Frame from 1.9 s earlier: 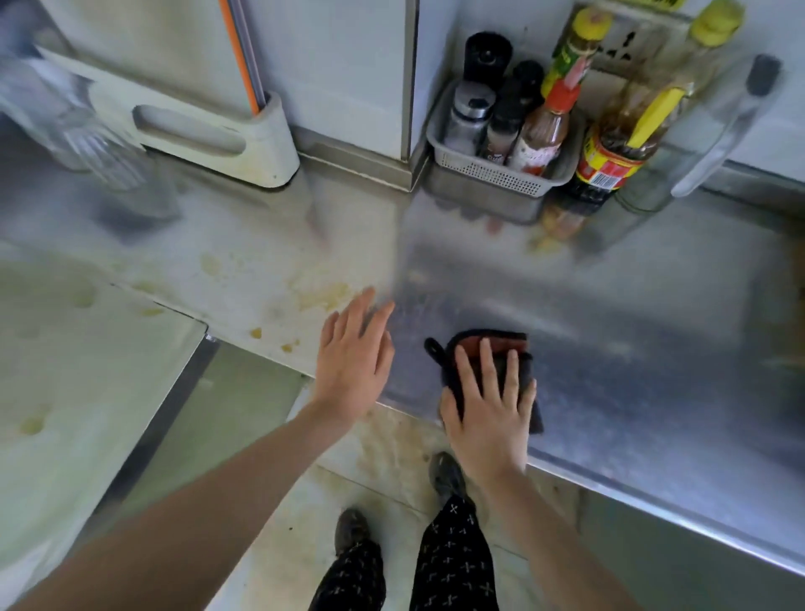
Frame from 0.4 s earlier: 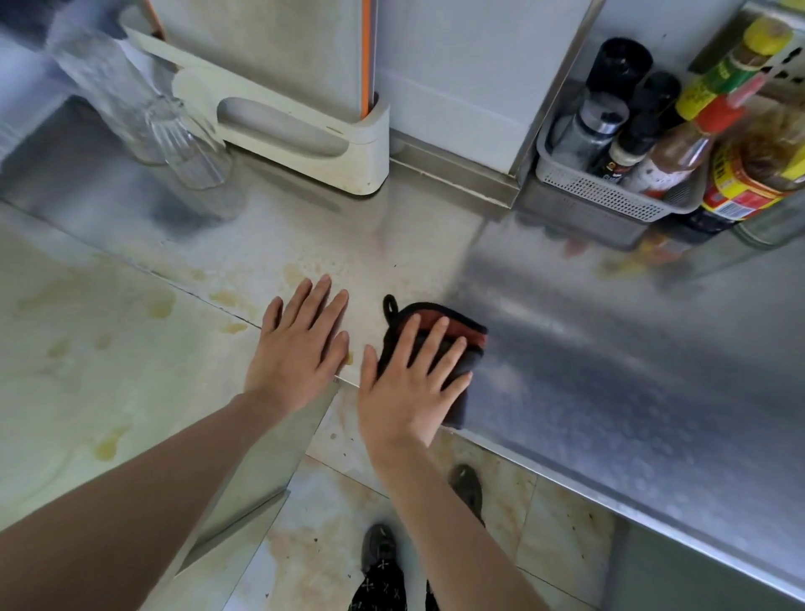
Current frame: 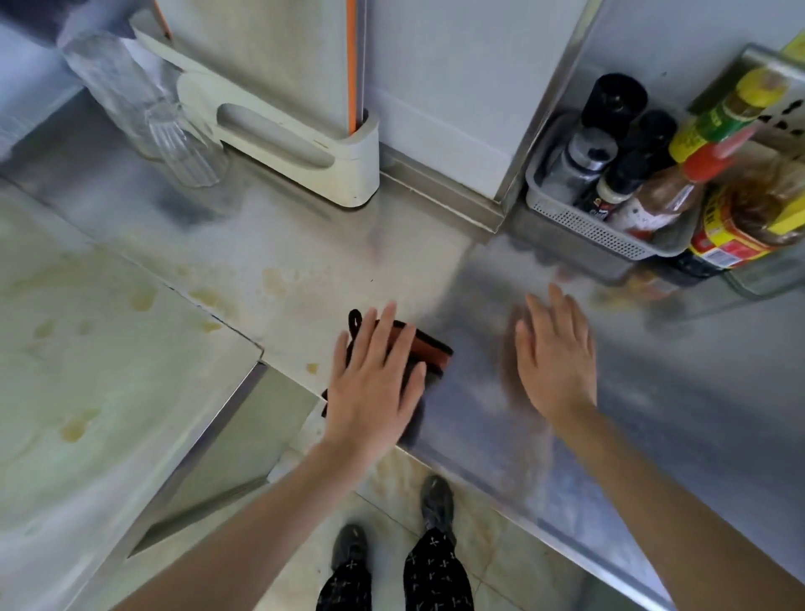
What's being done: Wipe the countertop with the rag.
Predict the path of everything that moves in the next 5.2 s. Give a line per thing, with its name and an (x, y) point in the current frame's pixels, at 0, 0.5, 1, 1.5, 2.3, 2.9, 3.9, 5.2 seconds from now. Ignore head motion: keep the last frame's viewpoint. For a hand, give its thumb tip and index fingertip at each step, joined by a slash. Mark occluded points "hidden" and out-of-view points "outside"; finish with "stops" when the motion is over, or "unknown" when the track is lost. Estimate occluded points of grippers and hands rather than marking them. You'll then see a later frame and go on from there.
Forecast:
dark gray and red rag: (390, 368) (382, 298) (417, 302) (377, 279) (308, 322) (216, 283) (146, 281) (75, 262)
left hand: (414, 361)/(402, 330) (435, 295)/(414, 263) (467, 298)/(450, 263) (421, 270)/(390, 244) (356, 318)/(332, 286) (261, 267)/(232, 242) (188, 282)/(180, 255) (116, 267)/(112, 241)
right hand: (523, 323)/(530, 305) (519, 325)/(526, 295) (519, 325)/(524, 293) (519, 326)/(524, 294) (431, 303)/(425, 274) (384, 278)/(380, 252) (234, 264)/(231, 240) (222, 245)/(231, 222)

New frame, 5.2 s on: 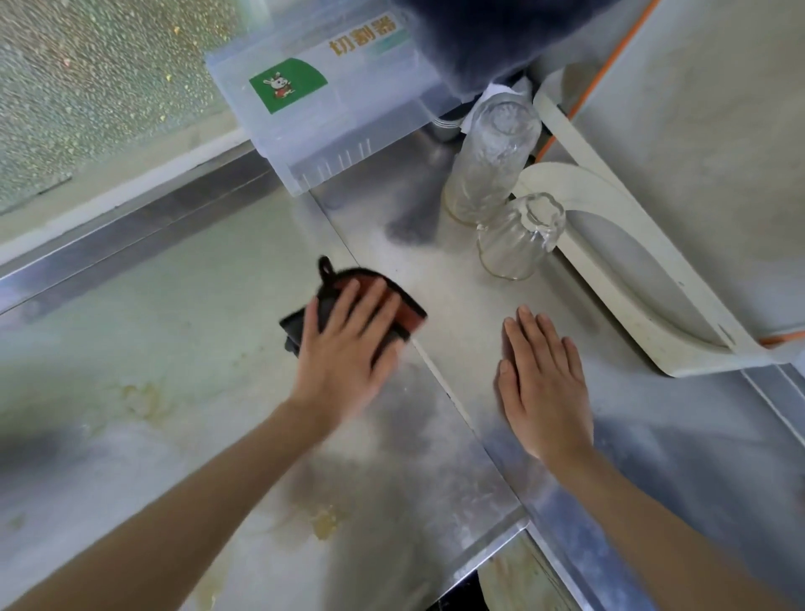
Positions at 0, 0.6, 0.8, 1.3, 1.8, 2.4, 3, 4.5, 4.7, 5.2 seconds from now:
dark gray and red rag: (352, 315) (329, 387) (270, 359) (157, 363) (152, 292) (160, 307) (170, 451) (375, 572) (358, 520) outside
left hand: (393, 340)/(389, 300) (376, 411)/(366, 364) (323, 362)/(301, 318) (203, 335)/(164, 314) (196, 270)/(167, 246) (205, 282)/(176, 257) (227, 440)/(200, 399) outside outside outside
right hand: (509, 360)/(513, 323) (509, 361)/(512, 323) (508, 361)/(510, 323) (324, 300)/(316, 266) (320, 298)/(314, 262) (323, 298)/(315, 263) (363, 329)/(360, 303) outside/(336, 530) (315, 568)/(318, 482) outside

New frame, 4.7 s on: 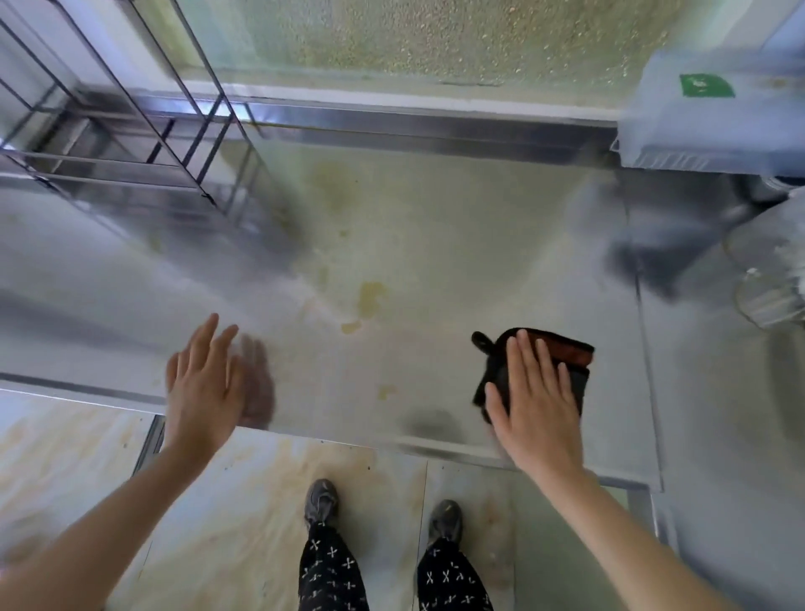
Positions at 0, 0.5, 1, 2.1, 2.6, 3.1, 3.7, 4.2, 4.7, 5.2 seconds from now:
dark gray and red rag: (535, 378) (392, 363) (332, 302) (288, 352) (239, 287) (272, 285) (380, 255) (410, 188) (355, 158) (314, 153)
left hand: (239, 359)/(236, 336) (247, 342)/(255, 313) (248, 349)/(258, 319) (83, 329)/(95, 305) (84, 329)/(99, 306) (88, 330)/(101, 309) (214, 279)/(219, 250) (262, 246)/(244, 226) stops
right hand: (491, 380)/(516, 340) (353, 384)/(365, 343) (302, 324)/(307, 286) (251, 361)/(281, 326) (200, 296)/(231, 266) (234, 294)/(265, 264) (340, 256)/(371, 236) (379, 194)/(397, 171) (328, 171)/(333, 146) (286, 162)/(288, 137)

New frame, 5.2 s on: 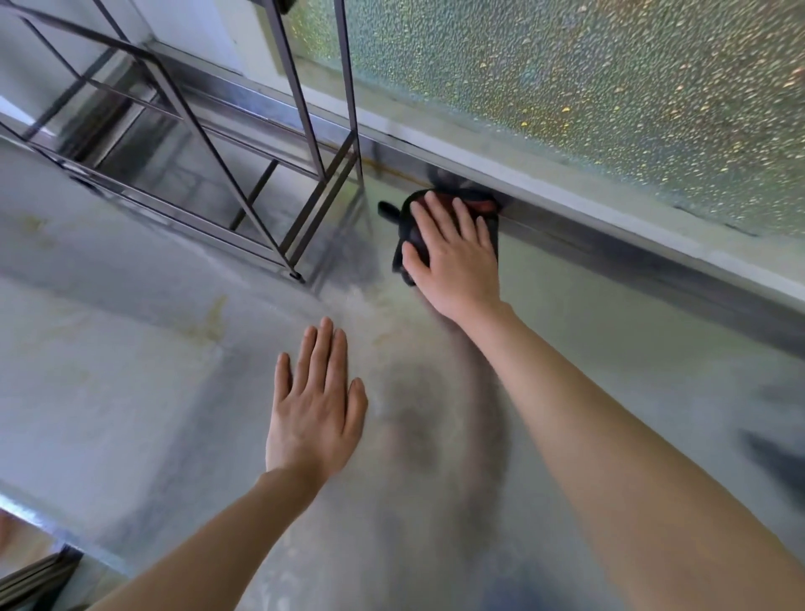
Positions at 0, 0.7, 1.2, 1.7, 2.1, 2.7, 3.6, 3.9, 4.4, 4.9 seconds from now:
dark gray and red rag: (448, 237) (399, 353) (271, 397) (151, 333) (140, 310) (122, 292) (110, 458) (169, 463) (25, 428) outside
left hand: (356, 377)/(335, 329) (315, 389)/(307, 349) (42, 415)/(55, 373) outside/(14, 341) outside/(24, 337) outside/(21, 339) outside/(21, 339) outside/(25, 339) outside outside
right hand: (409, 244)/(418, 202) (364, 382)/(358, 332) (231, 436)/(221, 387) (105, 352)/(117, 307) (87, 320)/(118, 278) (73, 308)/(101, 263) (55, 471)/(99, 417) (118, 459)/(182, 425) outside/(60, 391) outside

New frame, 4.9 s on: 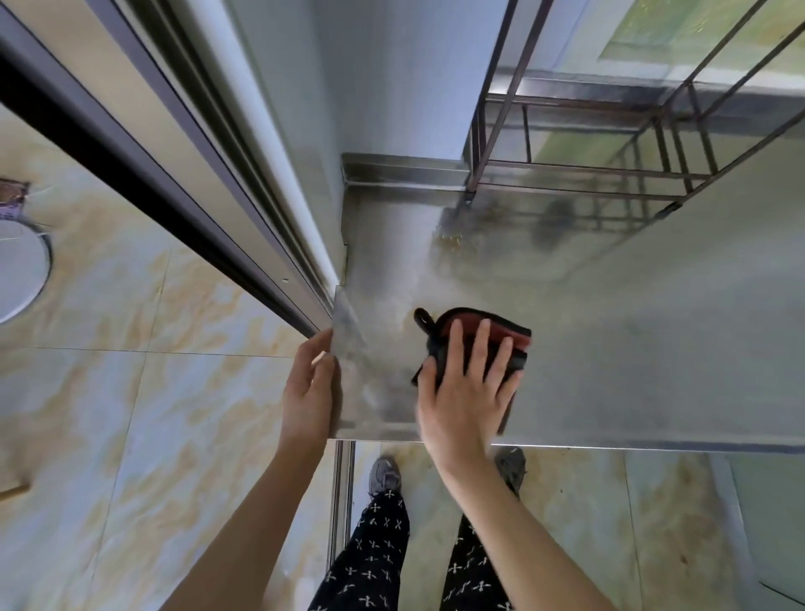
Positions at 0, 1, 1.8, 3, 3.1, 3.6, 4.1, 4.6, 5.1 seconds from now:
dark gray and red rag: (474, 358) (455, 293) (536, 245) (507, 397) (515, 398) (699, 523) outside hidden hidden
left hand: (328, 359)/(340, 335) (391, 336)/(368, 302) (390, 334)/(369, 300) (505, 378)/(466, 358) (511, 386)/(468, 365) (689, 503)/(664, 484) outside unknown
right hand: (436, 357)/(461, 324) (418, 308)/(425, 269) (498, 247)/(525, 219) (561, 412)/(571, 418) (554, 417)/(569, 420) (743, 567)/(761, 584) outside unknown

